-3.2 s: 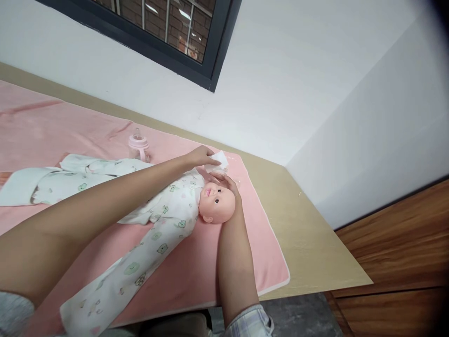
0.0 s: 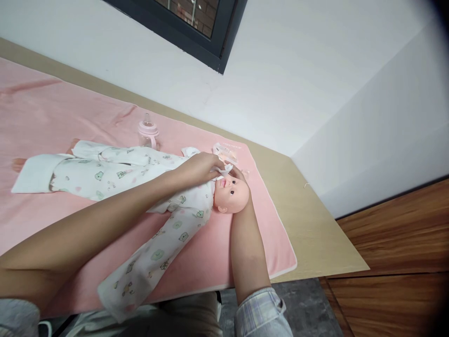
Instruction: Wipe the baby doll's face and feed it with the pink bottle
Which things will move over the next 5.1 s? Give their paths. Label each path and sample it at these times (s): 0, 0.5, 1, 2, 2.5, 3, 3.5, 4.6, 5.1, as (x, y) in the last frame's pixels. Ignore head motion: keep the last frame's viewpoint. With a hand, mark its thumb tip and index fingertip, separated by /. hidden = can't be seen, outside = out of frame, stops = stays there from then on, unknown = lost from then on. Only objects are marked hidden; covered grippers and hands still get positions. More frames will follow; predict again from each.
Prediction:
white folded wipe: (224, 169) (230, 177) (229, 176) (223, 179) (221, 176) (222, 172) (226, 171) (230, 175) (227, 168)
left hand: (218, 173)/(223, 175) (222, 180)/(224, 186) (220, 178)/(224, 183) (221, 183)/(220, 187) (219, 181)/(219, 182) (217, 176)/(218, 177) (220, 176)/(221, 179) (221, 178)/(224, 185) (217, 172)/(223, 176)

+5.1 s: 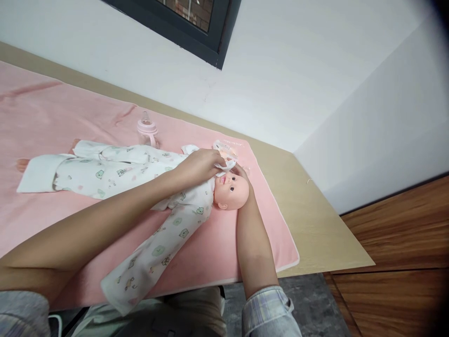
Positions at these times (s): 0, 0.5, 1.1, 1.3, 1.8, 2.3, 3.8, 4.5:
white folded wipe: (227, 165) (215, 151) (232, 145) (239, 156) (228, 147) stops
pink baby bottle: (147, 130) (147, 130) (147, 130) (147, 130) hidden hidden (138, 126) (187, 132)
clear bottle cap: hidden hidden hidden hidden hidden hidden (247, 171) (245, 132)
left hand: (216, 168)/(222, 172) (213, 158)/(215, 157) (204, 143)/(206, 140) (195, 134)/(195, 135) (172, 119)/(175, 121) (161, 115)/(165, 117) (151, 135)/(144, 119) (202, 148)/(204, 117)
right hand: (232, 161)/(226, 161) (230, 161)/(224, 161) (238, 152)/(238, 152) (240, 156)/(241, 152) (230, 151)/(231, 144) (234, 156)/(234, 151) (243, 172)/(250, 164) (239, 138)/(252, 119)

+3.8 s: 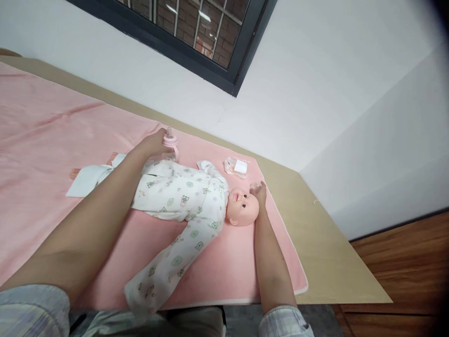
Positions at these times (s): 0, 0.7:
pink baby bottle: (170, 146) (222, 161)
clear bottle cap: (255, 188) (260, 156)
left hand: (175, 151)/(170, 138) (223, 168)/(225, 142)
right hand: (251, 189)/(258, 181) (255, 161)/(266, 145)

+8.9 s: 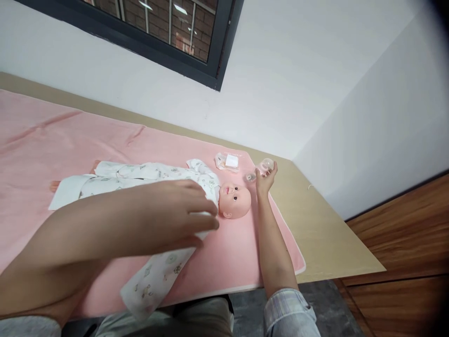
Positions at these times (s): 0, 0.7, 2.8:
pink baby bottle: hidden (216, 161) (158, 150)
clear bottle cap: (266, 168) (235, 146) hidden
left hand: (204, 235)/(213, 234) (221, 168)/(223, 138) (172, 157)/(149, 138)
right hand: (257, 169)/(274, 162) (219, 158)/(244, 133) (247, 178)/(255, 175)

